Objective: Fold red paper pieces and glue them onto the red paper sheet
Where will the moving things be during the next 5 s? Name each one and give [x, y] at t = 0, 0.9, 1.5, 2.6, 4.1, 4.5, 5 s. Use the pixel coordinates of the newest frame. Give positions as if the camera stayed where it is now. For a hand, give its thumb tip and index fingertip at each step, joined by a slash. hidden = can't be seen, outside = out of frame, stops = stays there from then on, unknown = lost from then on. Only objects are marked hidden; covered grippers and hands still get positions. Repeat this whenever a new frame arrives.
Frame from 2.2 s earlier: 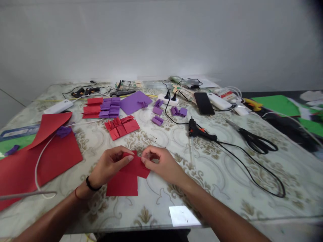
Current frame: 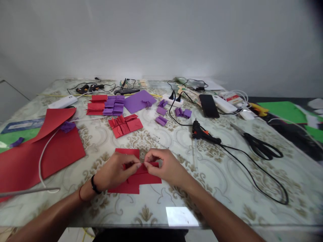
creased red paper strip: [143, 173] [134, 171] [140, 174] [138, 170] stops
left hand: [139, 163]/[141, 169] [131, 162]/[130, 168] [136, 167]/[139, 169] [136, 161]/[137, 165] [138, 162]/[139, 163] [134, 161]/[134, 165] [136, 164]/[138, 165]
right hand: [146, 164]/[146, 166] [153, 159]/[152, 159] [146, 168]/[145, 170] [146, 163]/[146, 164] [144, 163]/[143, 165] [147, 163]/[148, 167] [144, 165]/[143, 166]

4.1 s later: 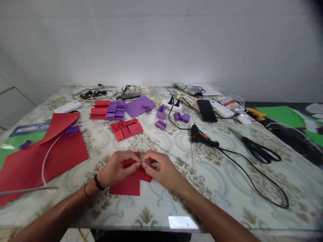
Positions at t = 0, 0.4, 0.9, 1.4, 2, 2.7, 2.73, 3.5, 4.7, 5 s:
creased red paper strip: [138, 170] [138, 171] [140, 172] [141, 173] [142, 170] [134, 160] [134, 157] [139, 169] [142, 176] [140, 176]
left hand: [139, 164]/[140, 166] [135, 163]/[134, 167] [137, 166]/[139, 168] [132, 169]/[136, 170] [138, 164]/[140, 161] [129, 150]/[127, 154] [128, 148]/[127, 152] [137, 163]/[137, 161] [139, 168]/[140, 170] [135, 168]/[137, 170]
right hand: [144, 165]/[144, 167] [147, 165]/[148, 168] [144, 167]/[143, 168] [147, 170]/[145, 171] [148, 166]/[147, 167] [154, 157]/[154, 158] [154, 156]/[153, 156] [145, 164]/[146, 166] [145, 170]/[144, 170] [148, 171]/[146, 172]

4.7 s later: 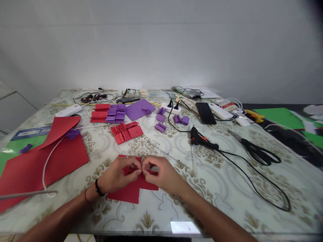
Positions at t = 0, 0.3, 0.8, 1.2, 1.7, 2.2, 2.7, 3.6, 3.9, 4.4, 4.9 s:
creased red paper strip: [142, 179] [140, 180] [135, 174] [138, 175] [139, 179] [134, 171] [137, 178] [149, 172] [142, 177] [136, 171] [136, 158]
left hand: [139, 171]/[141, 173] [136, 171]/[138, 173] [131, 166]/[130, 168] [134, 166]/[135, 168] [137, 172]/[140, 173] [130, 162]/[130, 164] [137, 171]/[139, 172] [128, 163]/[128, 164] [139, 170]/[142, 169] [135, 162]/[136, 167] [135, 156]/[132, 159]
right hand: [145, 173]/[144, 173] [148, 174]/[146, 175] [152, 167]/[151, 168] [150, 163]/[149, 163] [146, 173]/[145, 174] [156, 166]/[154, 166] [144, 171]/[144, 174] [154, 169]/[152, 169] [148, 173]/[147, 174] [151, 166]/[151, 168] [154, 158]/[154, 159]

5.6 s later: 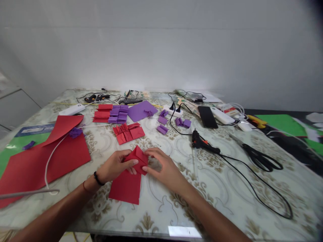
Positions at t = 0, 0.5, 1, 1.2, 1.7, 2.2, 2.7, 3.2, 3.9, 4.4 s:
creased red paper strip: [137, 160] [142, 163] [141, 164] [140, 162] [142, 160] [142, 160] [144, 159] [144, 160] [141, 159] [138, 161]
left hand: [139, 160]/[136, 164] [139, 159]/[136, 164] [140, 162]/[138, 161] [141, 165]/[138, 157] [135, 157]/[136, 148] [135, 155]/[135, 154] [135, 158]/[140, 153] [128, 159]/[135, 151] [134, 154]/[132, 142] [139, 159]/[140, 162]
right hand: [144, 166]/[143, 154] [147, 163]/[142, 149] [141, 171]/[137, 159] [144, 166]/[139, 158] [148, 160]/[145, 161] [151, 156]/[148, 155] [156, 153]/[151, 151] [161, 160]/[150, 154] [150, 160]/[145, 156] [140, 172]/[140, 169]

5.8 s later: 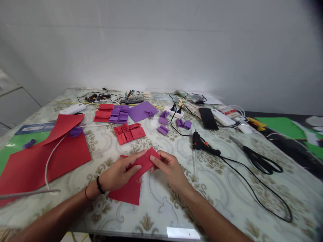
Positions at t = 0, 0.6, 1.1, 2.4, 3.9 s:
left hand: [140, 165]/[146, 149] [139, 165]/[147, 150] [139, 161]/[145, 147] [139, 160]/[141, 145] [138, 158]/[141, 145]

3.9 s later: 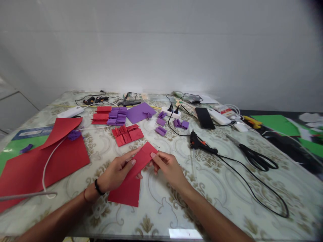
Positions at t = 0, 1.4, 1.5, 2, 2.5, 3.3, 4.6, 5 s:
creased red paper strip: [139, 161] [141, 159] [141, 159] [142, 159] [144, 156] [146, 155] stops
right hand: [150, 153]/[151, 165] [144, 159]/[149, 169] [143, 160]/[147, 170] [142, 163]/[146, 172] [143, 161]/[147, 170] [142, 163]/[147, 172] [140, 165]/[144, 175] [138, 167]/[142, 177]

